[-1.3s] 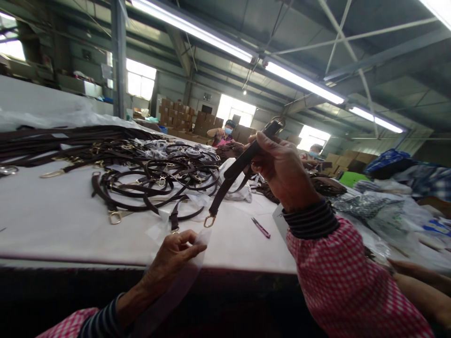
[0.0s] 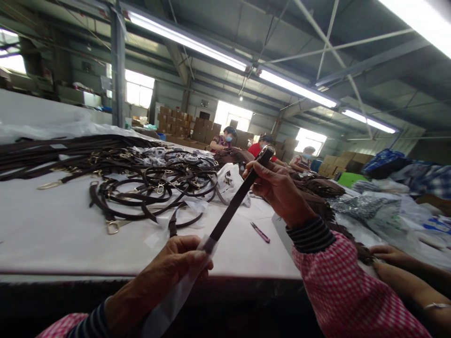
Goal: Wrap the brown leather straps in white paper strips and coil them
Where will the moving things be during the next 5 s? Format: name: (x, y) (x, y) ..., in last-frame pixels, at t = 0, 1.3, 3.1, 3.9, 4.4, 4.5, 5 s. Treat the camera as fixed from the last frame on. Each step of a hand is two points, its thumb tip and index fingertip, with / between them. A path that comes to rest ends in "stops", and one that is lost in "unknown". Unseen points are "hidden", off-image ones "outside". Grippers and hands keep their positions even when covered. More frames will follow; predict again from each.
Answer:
brown leather strap with gold clasps: (238, 198) (231, 210) (207, 220) (179, 214) (181, 223) stops
translucent white wrapping strip: (178, 296) (197, 270) (171, 276) (134, 259) (124, 297) (124, 297) (135, 283)
left hand: (210, 254)/(209, 261) (226, 254)/(223, 234) (113, 321)/(121, 291) (160, 250)/(164, 254) (171, 250)/(177, 255) (176, 247)/(176, 250) (178, 236)/(175, 247)
right hand: (253, 162)/(249, 167) (229, 208)/(223, 207) (193, 227)/(198, 221) (180, 206)/(177, 205) (177, 215)/(177, 218) (176, 210)/(179, 215) (193, 190)/(198, 197)

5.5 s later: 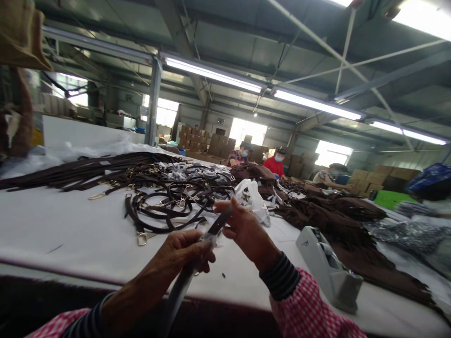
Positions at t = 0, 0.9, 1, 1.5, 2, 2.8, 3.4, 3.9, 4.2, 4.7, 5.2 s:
brown leather strap with gold clasps: (217, 226) (244, 226) (236, 225) (221, 257) (216, 261) (245, 192) (245, 142) (250, 137) (250, 134) (243, 178) (238, 192)
translucent white wrapping strip: (180, 289) (219, 293) (210, 295) (175, 311) (184, 310) (180, 266) (205, 216) (201, 218) (218, 210) (224, 224) (223, 229)
left hand: (217, 241)/(214, 256) (225, 239)/(219, 257) (219, 226)/(214, 233) (197, 250)/(189, 267) (212, 256)/(200, 273) (239, 189)/(222, 202) (254, 131)/(243, 145) (248, 139)/(239, 156) (297, 75)/(278, 102) (280, 123)/(274, 130) (281, 137)/(262, 133)
right hand: (229, 197)/(217, 207) (259, 193)/(235, 190) (253, 203)/(225, 194) (222, 241)/(198, 222) (227, 240)/(204, 225) (264, 163)/(247, 167) (258, 113)/(253, 130) (314, 44)/(293, 75) (296, 24)/(270, 63) (270, 100)/(245, 116) (240, 172)/(224, 179)

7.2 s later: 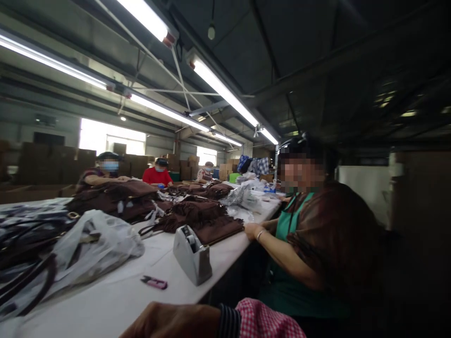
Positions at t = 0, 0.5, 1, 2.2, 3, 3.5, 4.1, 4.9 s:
brown leather strap with gold clasps: hidden (156, 263) (150, 320) (156, 303) (151, 305) (147, 319) outside hidden
translucent white wrapping strip: hidden (139, 258) (140, 309) (156, 303) (142, 308) (130, 328) outside hidden

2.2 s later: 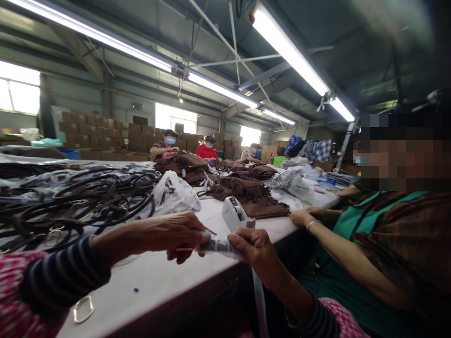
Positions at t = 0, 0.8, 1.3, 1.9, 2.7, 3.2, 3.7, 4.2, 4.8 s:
brown leather strap with gold clasps: (220, 246) (216, 246) (213, 254) (208, 274) hidden hidden (206, 276) (190, 274) (177, 258)
translucent white wrapping strip: (220, 246) (210, 245) (202, 254) (205, 275) hidden hidden (206, 276) (190, 274) (178, 253)
left hand: (216, 237)/(201, 260) (202, 245)/(192, 243) (171, 250)/(170, 243) (200, 279)/(187, 296) unknown
right hand: (227, 234)/(237, 253) (225, 234)/(233, 254) (222, 239)/(229, 257) (212, 285)/(212, 265) unknown

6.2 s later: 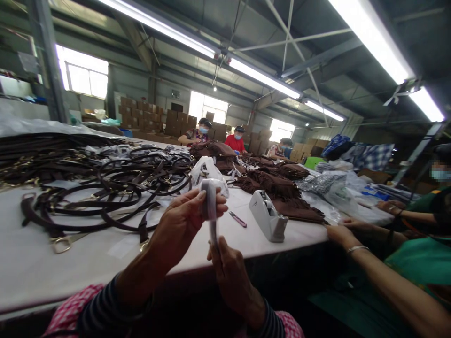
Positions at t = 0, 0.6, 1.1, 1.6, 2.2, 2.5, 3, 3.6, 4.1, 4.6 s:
brown leather strap with gold clasps: (211, 205) (214, 231) (206, 191) (207, 190) (203, 226) (191, 223) (201, 206) (205, 209) (208, 219) (211, 229)
translucent white wrapping strip: (211, 205) (212, 231) (206, 191) (207, 188) (203, 226) (192, 221) (201, 204) (205, 208) (208, 219) (211, 228)
left hand: (212, 192)/(220, 192) (209, 237)/(202, 252) (203, 175)/(212, 177) (209, 201)/(211, 207) (201, 229)/(189, 237) (195, 202)/(194, 227) unknown
right hand: (214, 248)/(208, 254) (229, 220)/(229, 216) (208, 229)/(203, 236) (215, 238)/(208, 245) (226, 230)/(226, 220) (224, 209)/(223, 223) (203, 212)/(201, 211) (211, 215)/(208, 214) (221, 220)/(215, 219) (227, 235)/(227, 235)

